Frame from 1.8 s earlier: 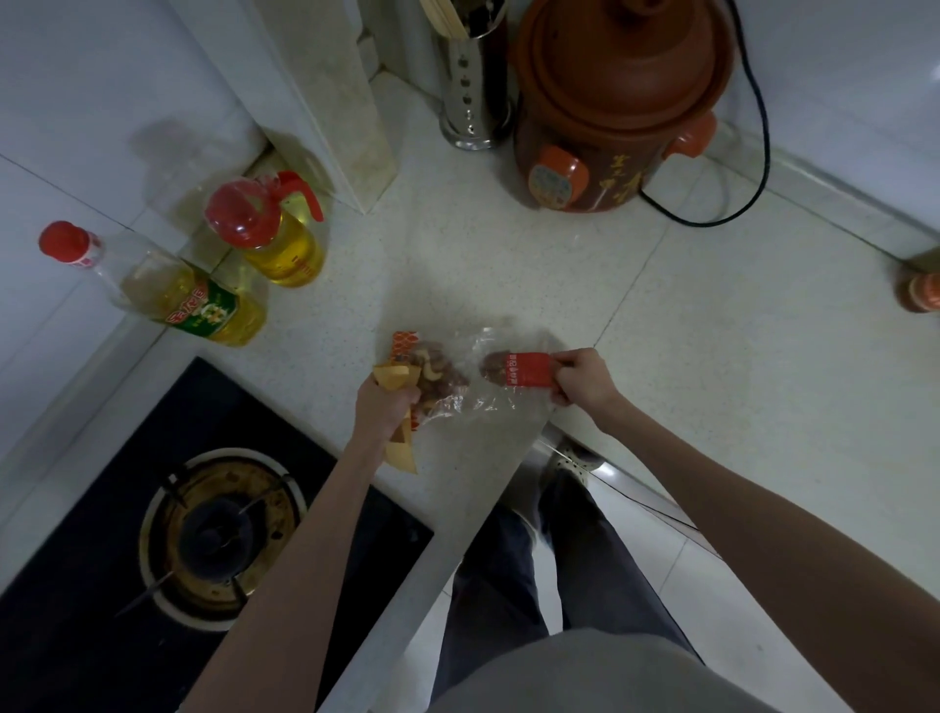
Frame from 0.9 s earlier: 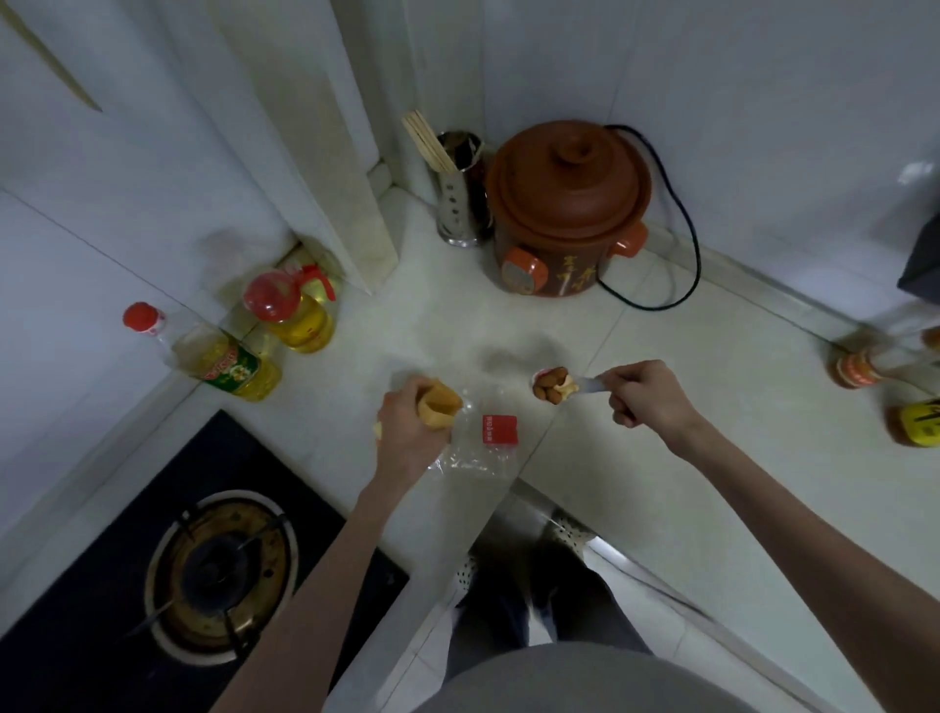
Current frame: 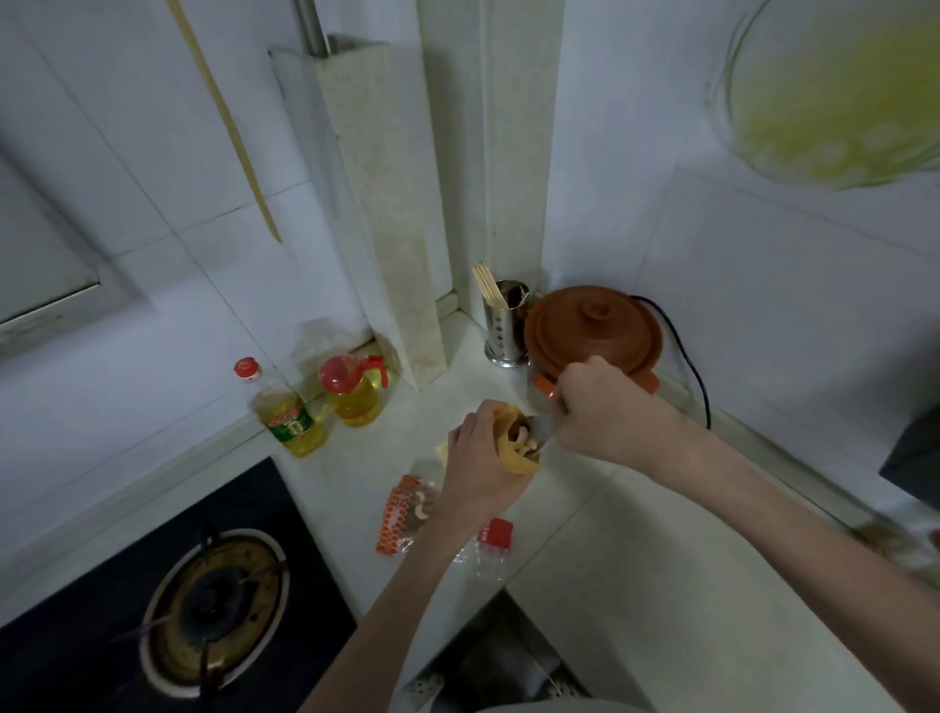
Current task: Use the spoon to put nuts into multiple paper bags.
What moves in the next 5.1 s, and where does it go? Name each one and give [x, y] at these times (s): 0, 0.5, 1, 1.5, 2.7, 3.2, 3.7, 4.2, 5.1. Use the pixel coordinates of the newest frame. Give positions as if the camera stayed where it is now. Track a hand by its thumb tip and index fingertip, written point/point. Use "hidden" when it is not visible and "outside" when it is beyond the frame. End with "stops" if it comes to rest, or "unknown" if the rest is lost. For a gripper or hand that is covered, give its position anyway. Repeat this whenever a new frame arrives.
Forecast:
white ceramic spoon: [538, 431] [555, 429] [575, 484] [557, 530] [466, 520] [456, 499] [430, 505] [435, 516] [519, 516]
brown paper bag with window: [510, 444] [487, 468] [464, 503] [391, 582] [383, 536] stops
clear plastic bag of nuts: [441, 523] [441, 523] [441, 523] [441, 523] [432, 512] [427, 501] [418, 504] [421, 511] [438, 514]
left hand: [532, 462]/[514, 419] [507, 491]/[496, 452] [481, 519]/[470, 477] [411, 572]/[391, 540] [403, 527]/[396, 505] [404, 533]/[404, 514] [401, 530]/[399, 512] stops
right hand: [560, 417]/[583, 426] [603, 410]/[616, 440] [616, 477]/[608, 496] [564, 527]/[580, 536] [498, 516]/[492, 530] [487, 517]/[479, 511] [449, 518]/[440, 520] [459, 523]/[451, 527] [553, 542]/[534, 525]

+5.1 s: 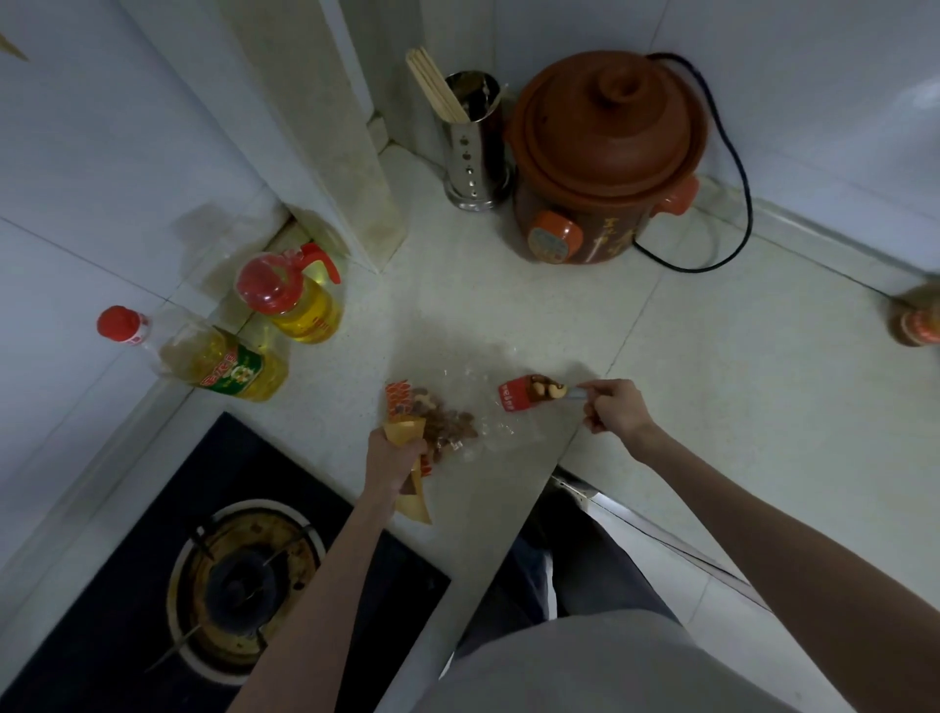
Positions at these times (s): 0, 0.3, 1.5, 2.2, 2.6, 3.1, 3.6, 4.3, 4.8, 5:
white ceramic spoon: [557, 391] [590, 375] [514, 310] [595, 374] [554, 378] [489, 407] [461, 420] [460, 428] [518, 399] [548, 395]
brown paper bag with window: [408, 463] [417, 423] [479, 328] [393, 406] [394, 460] [411, 472] stops
clear plastic bag of nuts: [460, 415] [465, 414] [465, 414] [465, 414] [465, 414] [452, 416] [442, 418] [441, 422] [458, 418] [460, 417]
left hand: [425, 447]/[415, 434] [438, 438]/[409, 404] [515, 337]/[474, 290] [426, 412]/[392, 384] [415, 454]/[385, 438] [426, 452]/[400, 437] [425, 455]/[407, 439] [418, 454]/[410, 441] stops
right hand: [604, 409]/[575, 396] [642, 394]/[614, 386] [582, 258]/[556, 287] [650, 372]/[624, 374] [603, 386]/[579, 382] [531, 393]/[527, 409] [498, 414]/[498, 429] [483, 422]/[478, 421] [557, 403]/[537, 397] [586, 406]/[568, 396]

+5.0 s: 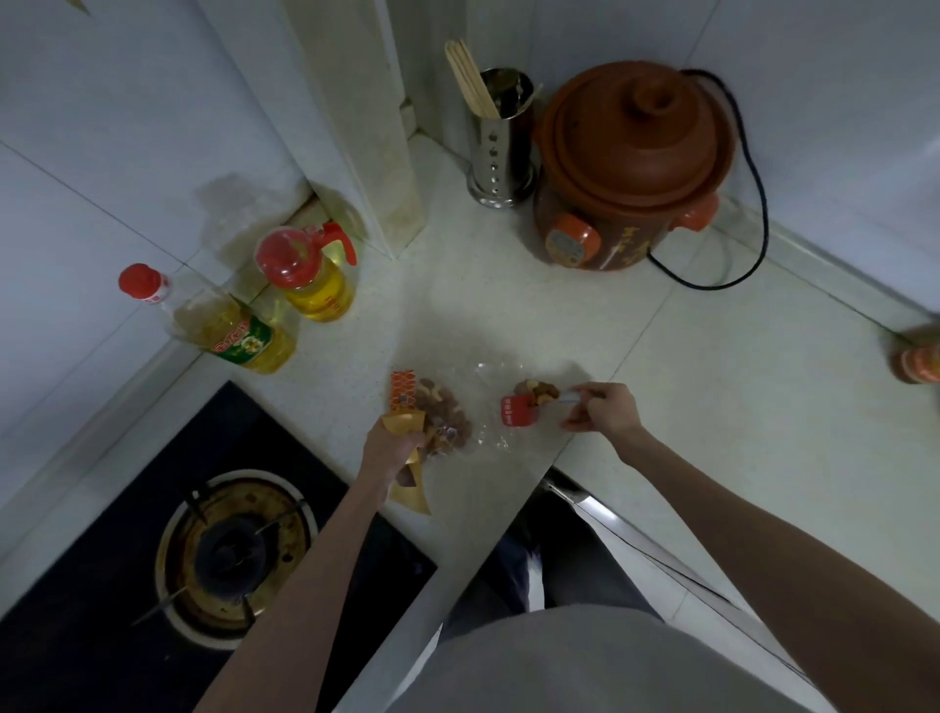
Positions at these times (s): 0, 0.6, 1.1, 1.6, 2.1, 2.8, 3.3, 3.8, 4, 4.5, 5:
white ceramic spoon: [551, 395] [576, 360] [568, 315] [502, 316] [589, 367] [543, 398] [609, 413] [567, 360] [613, 337] [675, 407] [737, 431]
brown paper bag with window: [407, 457] [460, 396] [502, 352] [456, 380] [432, 437] [398, 457] [448, 402] [518, 361] [543, 356] [583, 355] [669, 387]
left hand: [422, 441]/[415, 429] [463, 413]/[463, 381] [520, 359]/[499, 308] [497, 371]/[462, 324] [459, 431]/[436, 392] [431, 457]/[402, 430] [503, 398]/[455, 357] [561, 322]/[486, 280] [545, 320]/[491, 265] [554, 316]/[554, 306] [616, 336]/[614, 333]
right hand: [587, 410]/[570, 399] [636, 365]/[602, 360] [624, 277]/[618, 325] [575, 235]/[549, 256] [629, 349]/[615, 365] [580, 397]/[564, 394] [602, 340]/[590, 372] [518, 367]/[534, 377] [554, 319]/[562, 353] [602, 325]/[585, 345] [675, 343]/[695, 389]

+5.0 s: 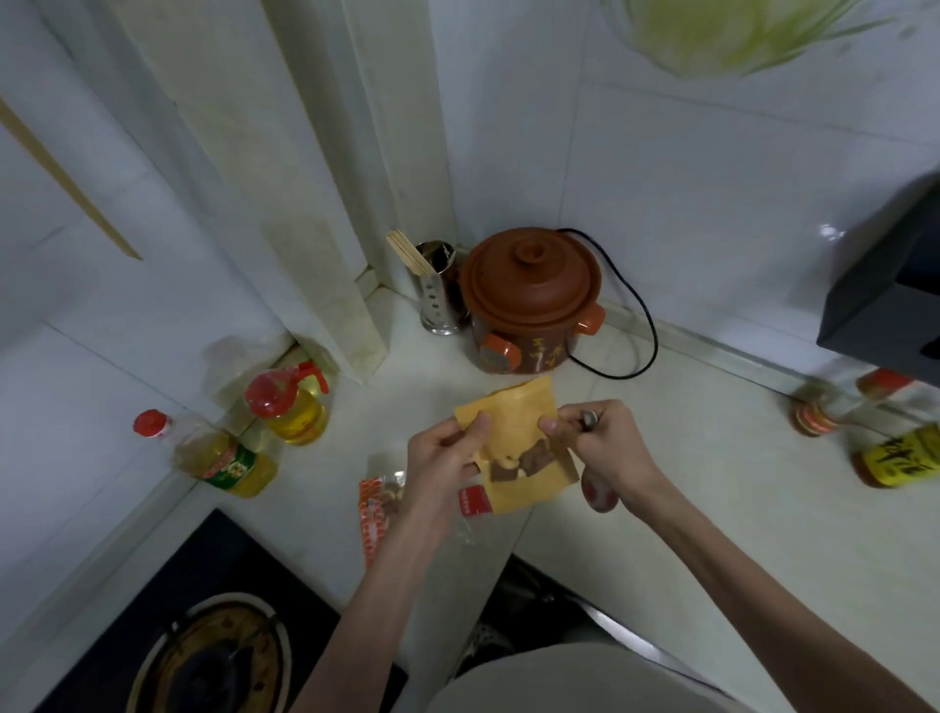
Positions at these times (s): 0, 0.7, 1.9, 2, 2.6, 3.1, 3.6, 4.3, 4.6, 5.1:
white ceramic spoon: [596, 478] [632, 507] [643, 490] [657, 486] [812, 468] [869, 476] [907, 457] outside [789, 385] [647, 455]
brown paper bag with window: [515, 444] [549, 485] [556, 482] stops
brown paper bag with window: hidden hidden hidden hidden outside outside outside [856, 344] [745, 404] [598, 422]
left hand: [491, 416]/[497, 415] [515, 481]/[517, 477] [526, 472]/[533, 451] [550, 455]/[564, 438] [938, 263]/outside outside outside [801, 304]/[822, 288] [730, 350]/[737, 340] [592, 389]/[596, 366]
right hand: [540, 417]/[563, 449] [571, 460]/[572, 474] [636, 439]/[618, 451] [655, 439]/[639, 451] [842, 426]/[824, 444] [903, 439]/[885, 453] outside/[927, 434] outside [754, 370]/[774, 394] [585, 376]/[588, 410]

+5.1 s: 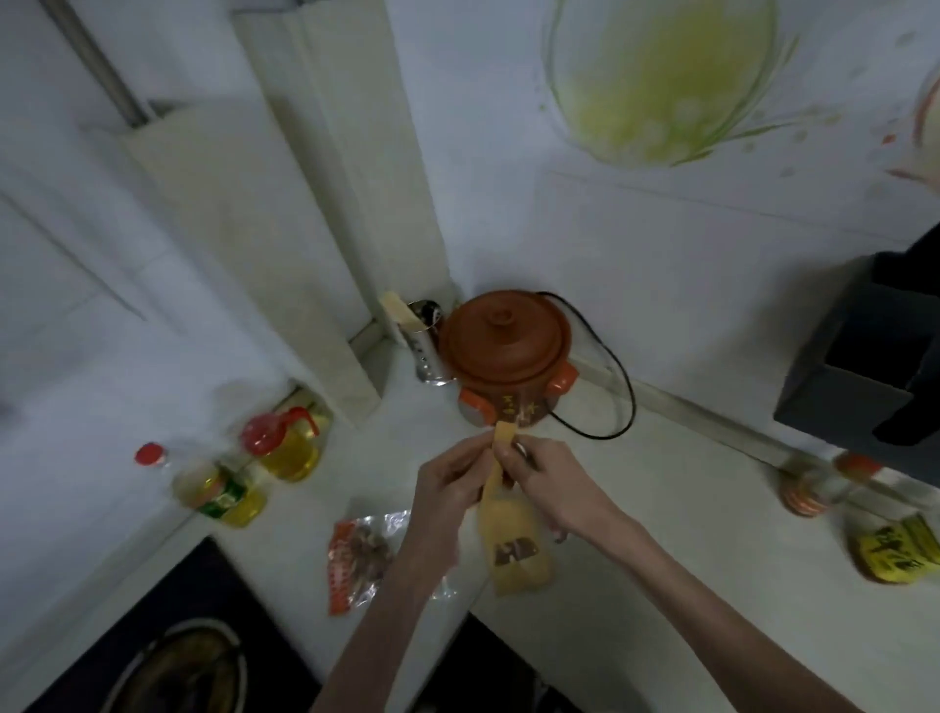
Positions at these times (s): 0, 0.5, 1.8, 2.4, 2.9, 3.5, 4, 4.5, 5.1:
white ceramic spoon: [552, 522] [390, 484] [478, 506] [445, 478] [442, 482] [438, 486] [483, 524] [468, 538] [439, 540]
brown paper bag with window: [504, 485] [387, 504] [433, 496] [425, 503] [414, 502] [413, 507] [400, 605] [370, 611] [316, 631]
left hand: [497, 454]/[506, 432] [367, 506]/[371, 472] [427, 494]/[437, 519] [412, 505]/[393, 531] [409, 490]/[415, 447] [458, 526]/[413, 476] [394, 548]/[390, 557] [389, 575]/[383, 571] [348, 574]/[327, 572]
right hand: [497, 440]/[505, 472] [364, 482]/[367, 508] [413, 475]/[436, 491] [427, 487]/[451, 499] [421, 483]/[444, 507] [422, 492]/[437, 513] [450, 487]/[460, 514] [462, 499]/[468, 522] [468, 520]/[466, 543]

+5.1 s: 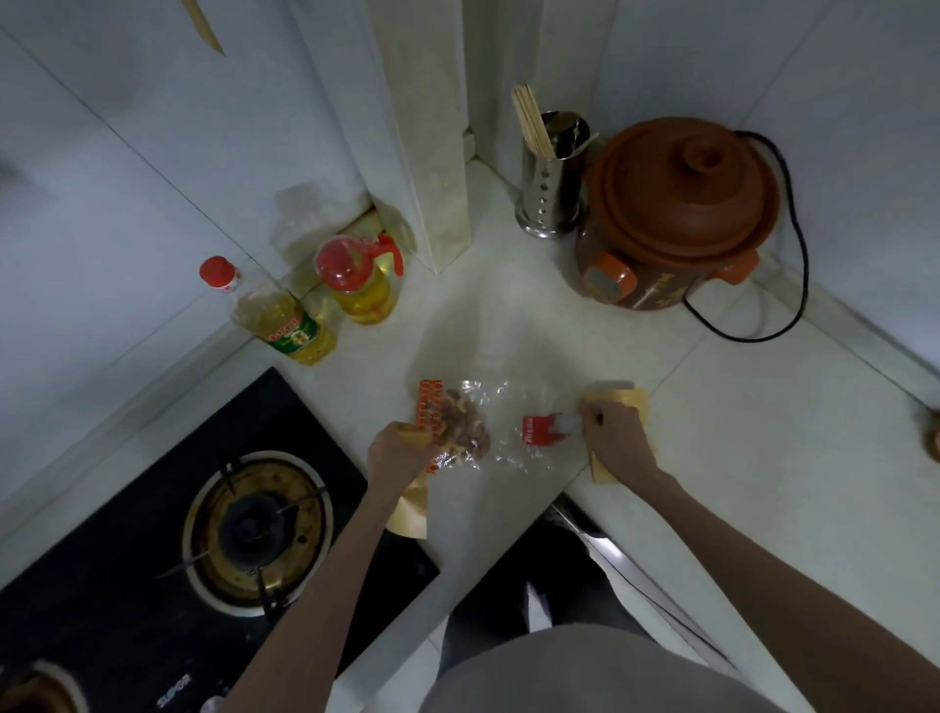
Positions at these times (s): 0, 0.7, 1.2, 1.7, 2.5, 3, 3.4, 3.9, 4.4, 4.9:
white ceramic spoon: [557, 426] [521, 393] [499, 401] [477, 407] [483, 405] [501, 394] [530, 397] [562, 396] [559, 396] [584, 398]
brown paper bag with window: [413, 490] [438, 440] [434, 444] [431, 446] [425, 441] stops
clear plastic bag of nuts: [486, 425] [484, 393] [476, 398] [464, 404] [465, 404] [474, 402] [476, 401] stops
left hand: [447, 441]/[417, 431] [452, 417]/[443, 398] [446, 429]/[439, 403] [444, 428]/[441, 405] [436, 425]/[437, 408] [434, 422]/[433, 407] stops
right hand: [591, 410]/[595, 437] [559, 374]/[551, 400] [540, 384]/[535, 394] [509, 398]/[498, 404] [503, 408]/[497, 404] [539, 411]/[522, 398] [561, 401]/[551, 399] [596, 399]/[584, 398] [592, 397]/[579, 395] [623, 401]/[608, 400]

